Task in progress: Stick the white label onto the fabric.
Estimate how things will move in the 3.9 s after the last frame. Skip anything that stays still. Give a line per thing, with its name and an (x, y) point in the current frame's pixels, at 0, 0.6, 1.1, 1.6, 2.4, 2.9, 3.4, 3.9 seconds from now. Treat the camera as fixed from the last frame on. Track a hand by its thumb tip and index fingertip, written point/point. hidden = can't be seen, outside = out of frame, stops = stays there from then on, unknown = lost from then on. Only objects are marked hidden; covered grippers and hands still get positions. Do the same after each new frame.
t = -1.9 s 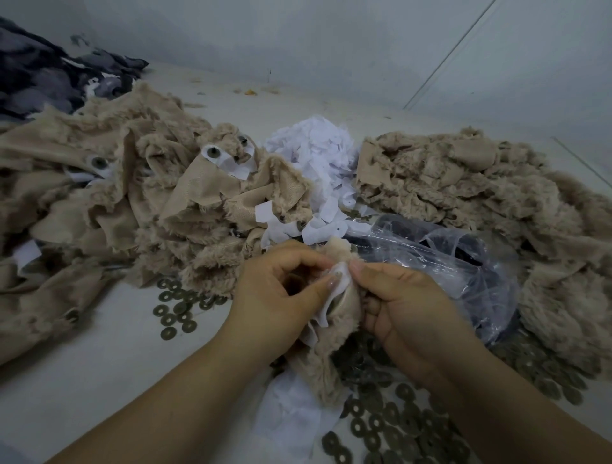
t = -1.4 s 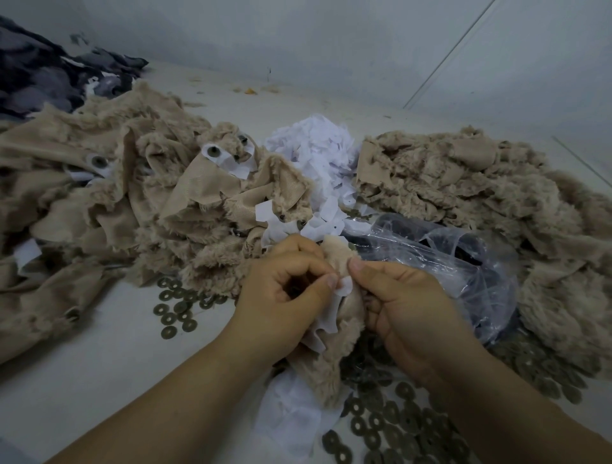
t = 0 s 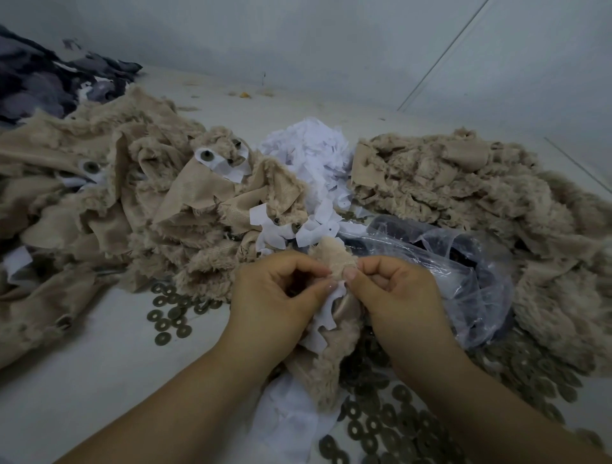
tan plush fabric piece: (331, 342) (334, 343) (340, 348) (340, 346) (340, 346) (338, 347) (341, 345) (346, 342)
white label strip: (324, 314) (323, 316) (329, 323) (326, 322) (331, 326) (324, 323) (330, 321) (335, 322)
left hand: (334, 279)/(334, 268) (332, 278)/(331, 280) (332, 279)/(332, 287) (332, 275)/(328, 289) (328, 279)/(325, 289) (325, 270)/(322, 287) (332, 277)/(328, 275) (320, 271)/(324, 279)
right hand: (344, 269)/(340, 276) (339, 274)/(344, 278) (335, 278)/(343, 280) (336, 278)/(344, 279) (335, 283)/(335, 283) (330, 282)/(340, 283) (340, 270)/(342, 280) (333, 273)/(325, 263)

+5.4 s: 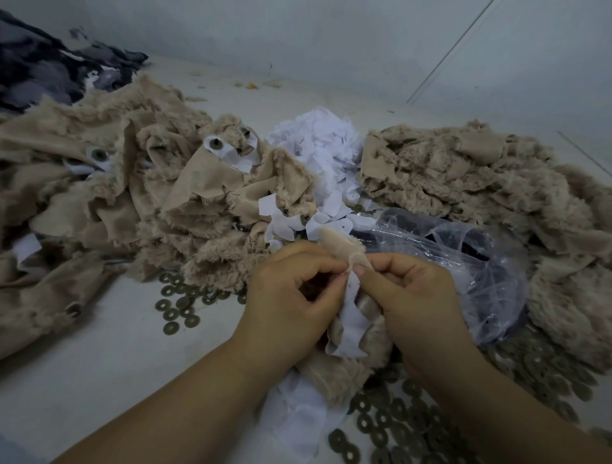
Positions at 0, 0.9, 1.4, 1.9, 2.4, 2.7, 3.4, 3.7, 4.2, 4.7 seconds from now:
tan plush fabric piece: (363, 337) (363, 339) (363, 337) (364, 336) (366, 337) (369, 337) (367, 338) (368, 335) (371, 335) (345, 328)
left hand: (343, 269)/(348, 266) (336, 269)/(338, 278) (346, 271)/(342, 265) (331, 268)/(336, 270) (340, 277)/(351, 268) (322, 282)/(351, 262) (361, 294)/(339, 284) (348, 282)/(341, 286) (339, 279)/(350, 281) (341, 282)/(345, 270)
right hand: (350, 263)/(346, 266) (350, 264)/(352, 266) (350, 260)/(350, 263) (346, 264)/(345, 267) (343, 273)/(346, 277) (350, 262)/(353, 273) (346, 266)/(351, 271) (346, 265)/(350, 269) (352, 264)/(355, 268) (352, 265)/(356, 267)

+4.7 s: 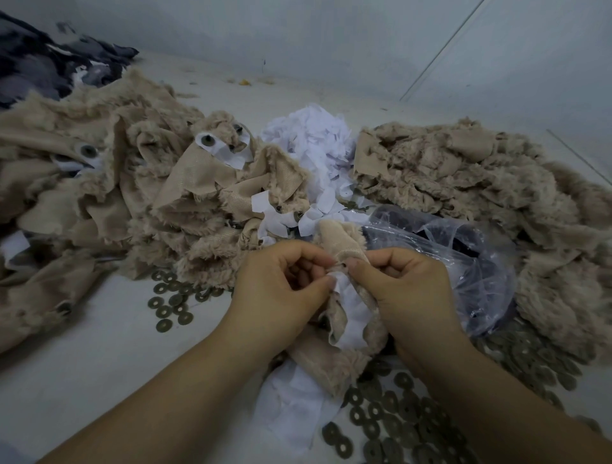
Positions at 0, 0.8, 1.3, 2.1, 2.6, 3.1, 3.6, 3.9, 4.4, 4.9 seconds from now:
tan plush fabric piece: (338, 323) (332, 322) (329, 321) (329, 321) (314, 317) (314, 316) (315, 315) (329, 300) (325, 304) (334, 319)
white label strip: (354, 309) (342, 309) (347, 307) (350, 304) (343, 307) (345, 307) (347, 304) (362, 291) (354, 300) (347, 310)
left hand: (334, 277)/(338, 265) (335, 265)/(338, 263) (331, 262)/(332, 257) (309, 262)/(310, 258) (247, 308)/(243, 296) (244, 319)/(250, 317) (249, 317)/(250, 318) (255, 347)/(265, 343) (258, 336)/(257, 341) (303, 294)/(291, 299)
right hand: (345, 261)/(349, 262) (334, 265)/(340, 266) (337, 271)/(336, 265) (340, 262)/(351, 245) (334, 262)/(342, 235) (334, 264)/(340, 241) (334, 263)/(341, 244) (357, 246)/(364, 233) (344, 256)/(353, 240) (336, 265)/(346, 243)

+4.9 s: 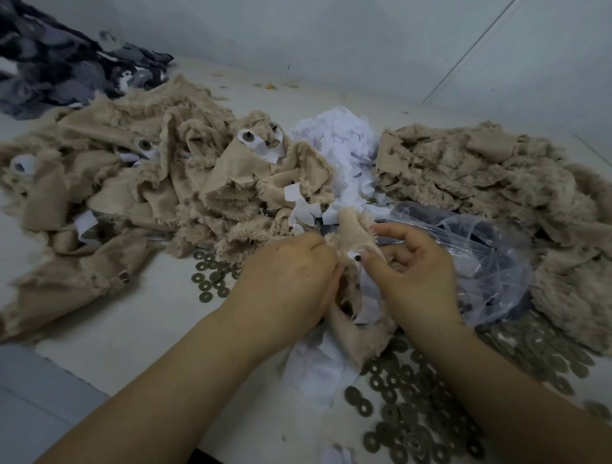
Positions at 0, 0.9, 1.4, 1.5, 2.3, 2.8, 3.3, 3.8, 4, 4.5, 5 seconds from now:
tan plush fabric piece: (357, 298) (356, 310) (361, 310) (361, 309) (358, 306) (357, 307) (357, 309) (356, 306) (358, 306) (362, 309) (361, 310)
left hand: (330, 274)/(319, 277) (361, 261)/(361, 249) (362, 259)/(360, 258) (363, 259)/(363, 255) (359, 259)/(362, 248) (359, 261)/(362, 252) (360, 259)/(362, 256) (361, 258)/(364, 255) (361, 259)/(364, 255) (365, 260)/(366, 255) (365, 264)/(368, 261)
right hand: (360, 251)/(370, 231) (359, 252)/(367, 237) (361, 251)/(357, 235) (362, 251)/(358, 235) (361, 246)/(359, 233) (358, 251)/(355, 237) (360, 250)/(357, 228) (361, 250)/(361, 217) (361, 252)/(362, 218) (362, 254)/(357, 223) (363, 256)/(354, 232)

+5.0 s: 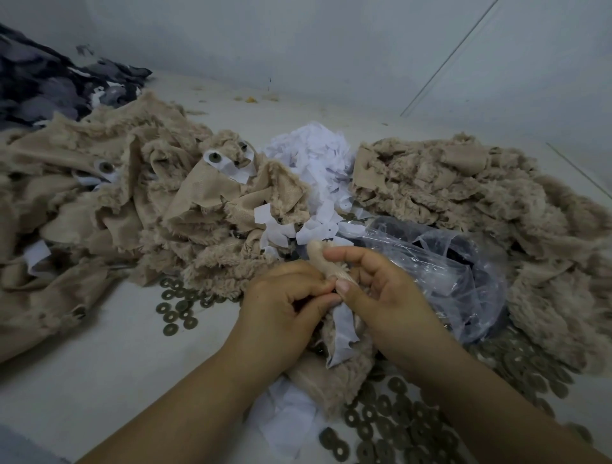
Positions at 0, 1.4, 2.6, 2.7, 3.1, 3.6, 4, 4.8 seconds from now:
tan plush fabric piece: (334, 339) (335, 334) (346, 336) (346, 335) (351, 332) (353, 333) (354, 329) (351, 338)
white label strip: (342, 328) (337, 314) (347, 312) (347, 311) (354, 304) (356, 308) (359, 302) (347, 303)
dark olive washer: hidden (332, 275) (341, 277) (342, 274) (345, 268) (347, 273) (351, 266) (349, 264)
left hand: (337, 289)/(340, 286) (330, 278)/(337, 263) (336, 263)/(333, 292) (334, 260)/(335, 290) (336, 255)/(341, 281) (338, 264)/(332, 288) (341, 261)/(336, 285) (340, 260)/(357, 259)
right hand: (336, 280)/(325, 255) (339, 273)/(332, 251) (344, 273)/(343, 246) (344, 271)/(343, 246) (349, 267)/(349, 244) (350, 271)/(347, 244) (353, 265)/(351, 244) (350, 272)/(355, 239)

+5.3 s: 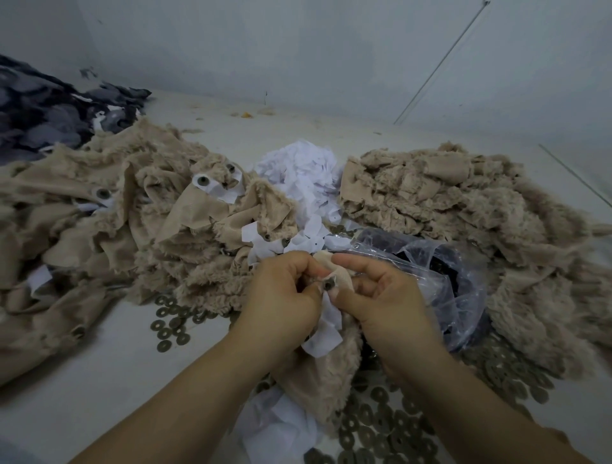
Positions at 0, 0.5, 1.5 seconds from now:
tan plush fabric piece: (331, 350) (330, 351) (278, 200)
left hand: (315, 282)/(332, 280) (316, 280)/(336, 282) (253, 197)/(264, 186)
right hand: (330, 291)/(328, 260) (334, 282)/(329, 256) (335, 280)/(331, 267)

